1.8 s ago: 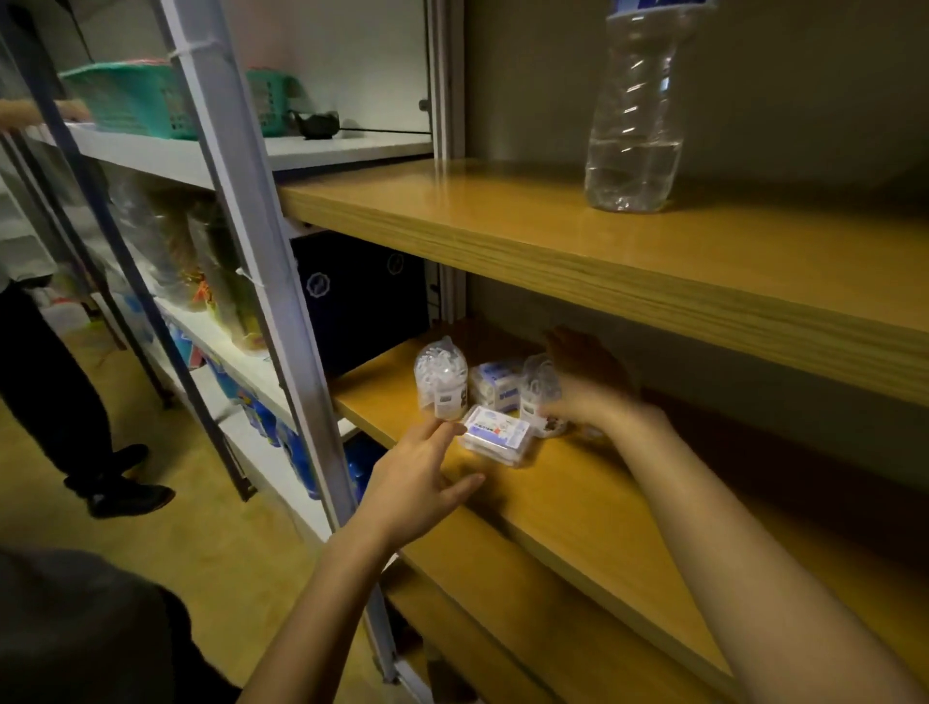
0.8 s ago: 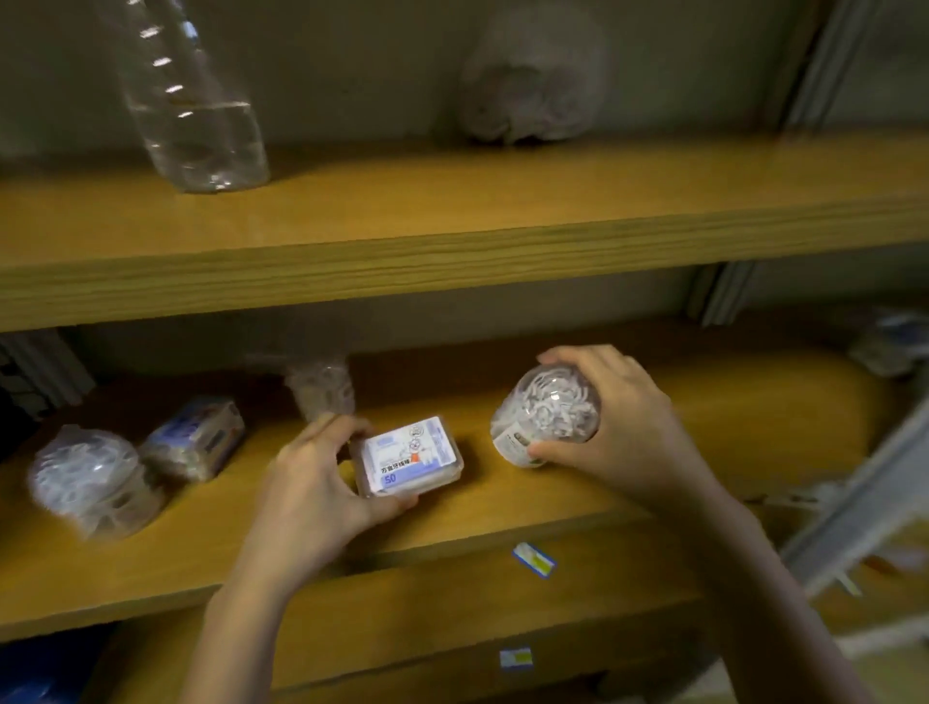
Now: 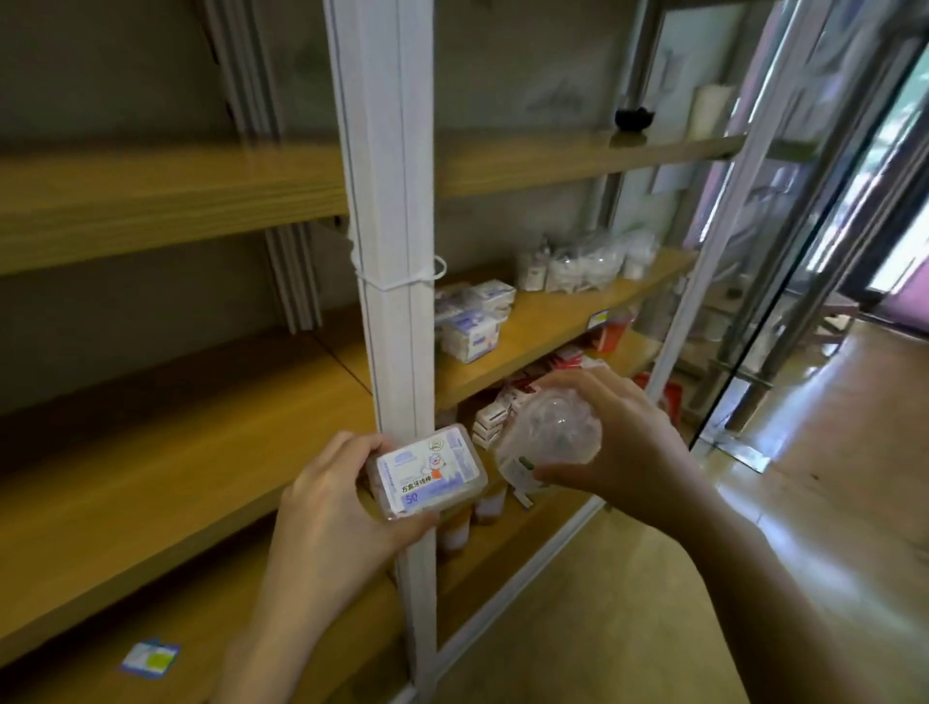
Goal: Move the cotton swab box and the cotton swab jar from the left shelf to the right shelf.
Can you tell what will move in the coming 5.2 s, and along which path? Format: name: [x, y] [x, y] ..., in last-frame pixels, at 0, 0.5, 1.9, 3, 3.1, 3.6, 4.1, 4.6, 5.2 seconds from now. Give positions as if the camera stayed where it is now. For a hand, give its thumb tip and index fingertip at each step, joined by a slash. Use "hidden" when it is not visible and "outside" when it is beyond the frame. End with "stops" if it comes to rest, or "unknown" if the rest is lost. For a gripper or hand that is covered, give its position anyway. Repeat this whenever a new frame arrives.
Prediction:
flat clear box with white label: [428, 473] [533, 359] [530, 310] hidden hidden hidden hidden hidden hidden
clear domed swab jar: [549, 438] [631, 357] [581, 286] hidden hidden hidden hidden hidden hidden
left hand: [447, 514]/[410, 445] [554, 370]/[516, 325] [568, 287]/[536, 292] [429, 642]/[376, 678] [379, 695]/outside outside outside outside outside
right hand: [530, 475]/[534, 377] [622, 373]/[626, 304] [583, 281]/[567, 246] [445, 504]/[382, 488] [384, 559]/[306, 540] outside outside outside outside

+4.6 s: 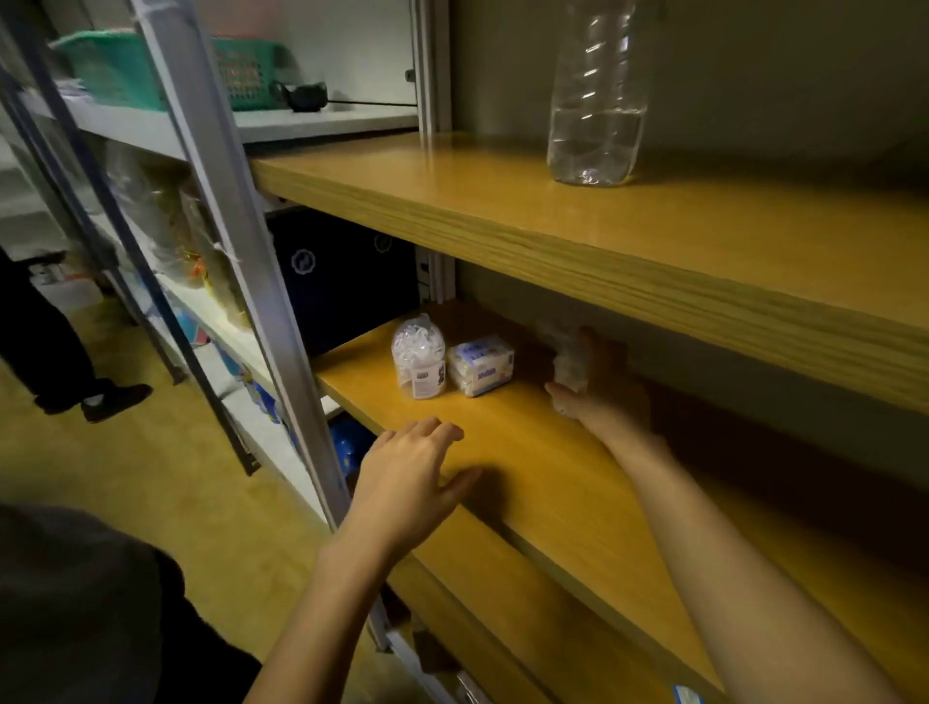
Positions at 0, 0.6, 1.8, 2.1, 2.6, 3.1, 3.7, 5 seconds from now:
clear domed swab jar: [575, 370] [628, 445] hidden hidden hidden hidden hidden hidden
left hand: [489, 457]/[475, 415] [486, 380]/[478, 348] unknown
right hand: [541, 379]/[581, 323] [585, 435]/[628, 387] unknown

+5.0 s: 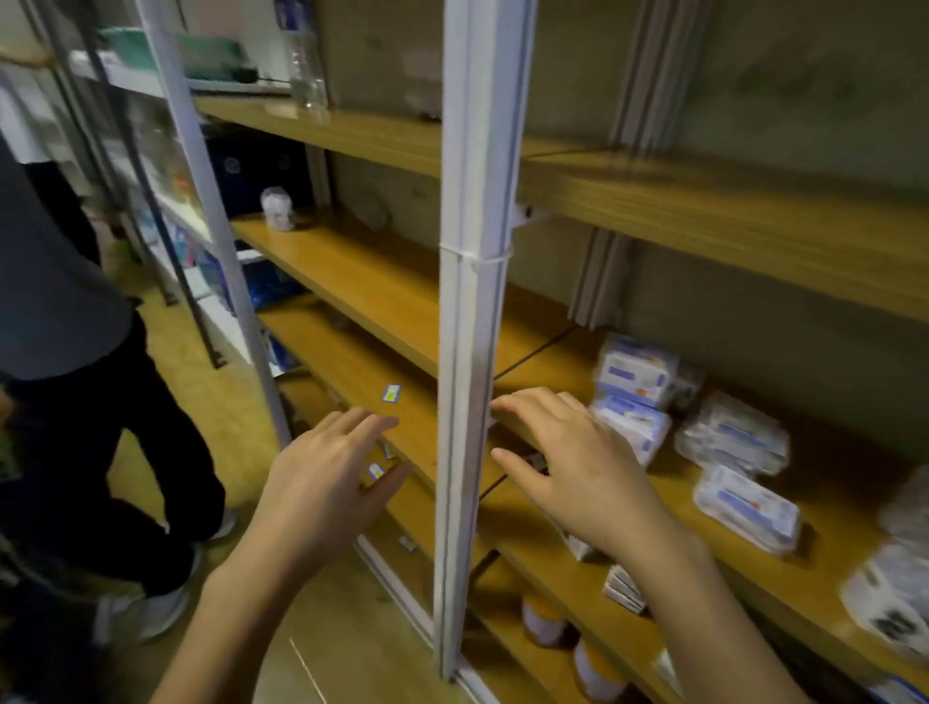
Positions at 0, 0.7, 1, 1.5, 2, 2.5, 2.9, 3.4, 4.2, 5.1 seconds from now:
clear domed swab jar with bear label: [277, 209] [277, 209] [277, 209] [277, 209] [277, 209] [280, 205] [275, 203] [317, 215] [374, 348] [859, 622]
clear domed swab jar: [372, 212] [372, 212] [372, 212] [372, 212] [372, 212] [372, 212] [364, 218] [360, 239] [391, 427] outside
left hand: [415, 467]/[395, 430] [189, 335]/[185, 307] [201, 287]/[199, 267] [234, 228]/[222, 203] [278, 200]/[252, 171] [284, 208]/[274, 185] [278, 206]/[271, 183] [312, 222]/[321, 193] [319, 367]/[389, 317] [848, 681]/[916, 571]
right hand: [483, 441]/[477, 391] [225, 310]/[228, 275] [234, 270]/[238, 245] [265, 228]/[271, 210] [313, 216]/[322, 204] [343, 206]/[365, 185] [347, 215]/[369, 194] [324, 228]/[365, 217] [324, 379]/[399, 392] outside

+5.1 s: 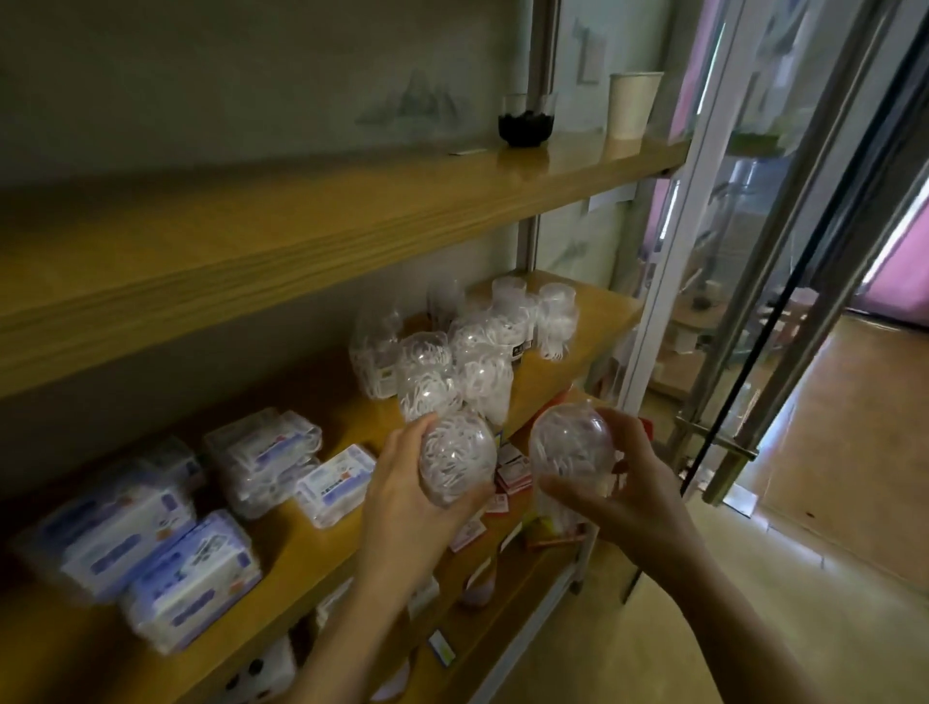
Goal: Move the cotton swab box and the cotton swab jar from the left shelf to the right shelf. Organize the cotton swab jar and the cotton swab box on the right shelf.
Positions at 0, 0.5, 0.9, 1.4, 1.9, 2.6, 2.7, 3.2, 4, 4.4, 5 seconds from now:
clear domed swab jar with bear label: [457, 457] [434, 407] [422, 399] [466, 352] stops
clear domed swab jar: [570, 454] [539, 371] [511, 364] stops
slim clear swab jar with black label: hidden [452, 298] [452, 298] [452, 298] [460, 296] [449, 298] [455, 297] [464, 290] [493, 270] [493, 270] hidden
slim clear swab jar: [508, 295] [508, 295] [508, 295] [508, 295] [508, 287] [502, 288] [500, 289] [477, 283] [520, 250] hidden hidden
slim clear swab jar: hidden hidden [522, 308] [522, 308] [522, 308] [522, 308] [522, 308] [522, 308] [531, 296] [534, 267] [524, 276]
left hand: [497, 489]/[443, 409] [470, 417]/[413, 368] [451, 402]/[385, 363] [533, 311]/[504, 298] [472, 267]/[458, 259] [460, 279]/[442, 278] [463, 281]/[448, 275] [468, 276]/[449, 271] [469, 289]/[449, 290] [482, 287]/[455, 284] [492, 281]/[464, 279]
right hand: [541, 488]/[579, 407] [528, 382]/[545, 331] [514, 366]/[517, 320] [561, 319]/[549, 298] [525, 267]/[513, 259] [509, 281]/[493, 272] [502, 274]/[490, 267] [478, 267]/[470, 262] [528, 301]/[496, 294] [523, 273]/[501, 256] [504, 281]/[489, 268]

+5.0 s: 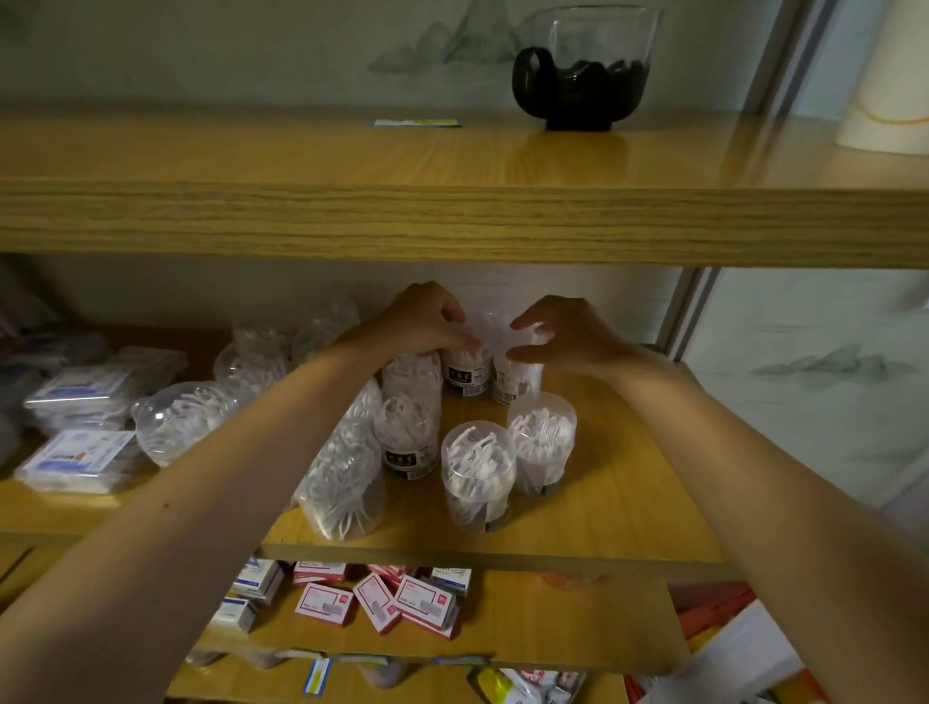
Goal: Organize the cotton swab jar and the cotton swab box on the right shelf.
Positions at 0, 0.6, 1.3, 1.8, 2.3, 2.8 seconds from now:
slim clear swab jar with black label: [411, 376] [416, 374] [465, 390] [471, 383] stops
slim clear swab jar: [540, 441] [539, 440] [528, 399] stops
slim clear swab jar: [478, 473] [478, 473] [478, 473] [478, 473] [508, 463] [533, 439]
slim clear swab jar with black label: [408, 434] [408, 434] [408, 434] [409, 433] [435, 449] [464, 433]
left hand: [485, 347]/[465, 324] [421, 375]/[420, 356] [476, 376]/[465, 345] [428, 422]/[431, 383] [448, 447]/[455, 397] [479, 427]/[457, 403]
right hand: [507, 356]/[511, 326] [532, 448]/[513, 386] [518, 387]/[526, 356] [493, 441]/[489, 404] [489, 482]/[494, 415] [515, 448]/[523, 396]

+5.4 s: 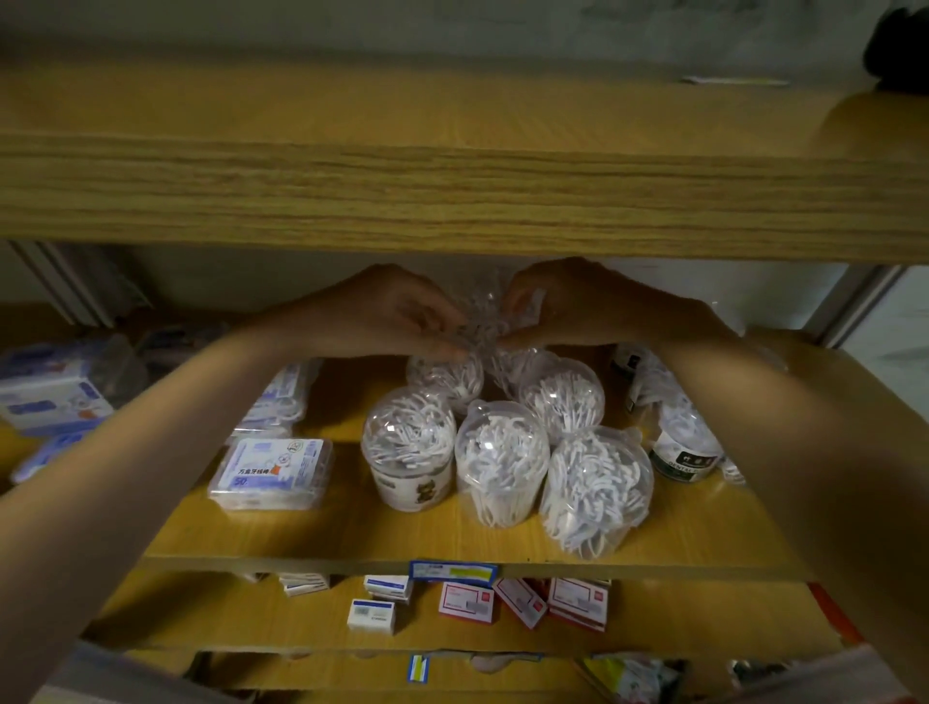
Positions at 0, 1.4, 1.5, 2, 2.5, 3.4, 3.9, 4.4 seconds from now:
clear domed swab jar: [444, 377] [470, 345] [472, 346] [474, 328] stops
clear domed swab jar: [502, 462] [502, 462] [502, 462] [500, 442] [475, 396] stops
clear domed swab jar with bear label: [409, 447] [409, 447] [409, 447] [409, 447] [409, 447] [397, 435] [442, 473] [474, 465]
clear domed swab jar: [595, 491] [595, 491] [595, 491] [595, 491] [595, 491] [593, 491] [587, 489] [560, 467]
clear domed swab jar: [520, 366] [542, 333] stops
clear domed swab jar: [473, 316] hidden hidden [475, 290] stops
clear domed swab jar: [515, 308] [535, 290] stops
left hand: [467, 360]/[478, 329] [497, 326]/[479, 290] [525, 329]/[505, 297] [515, 446]/[519, 382] [485, 399]/[474, 340] [426, 435]/[420, 376] [457, 480]/[455, 409] [489, 468]/[495, 397]
right hand: [495, 346]/[501, 316] [556, 342]/[534, 300] [558, 339]/[546, 307] [543, 392]/[548, 343] [553, 389]/[539, 344] [597, 507]/[583, 421] [591, 498]/[591, 428] [529, 454]/[582, 385]

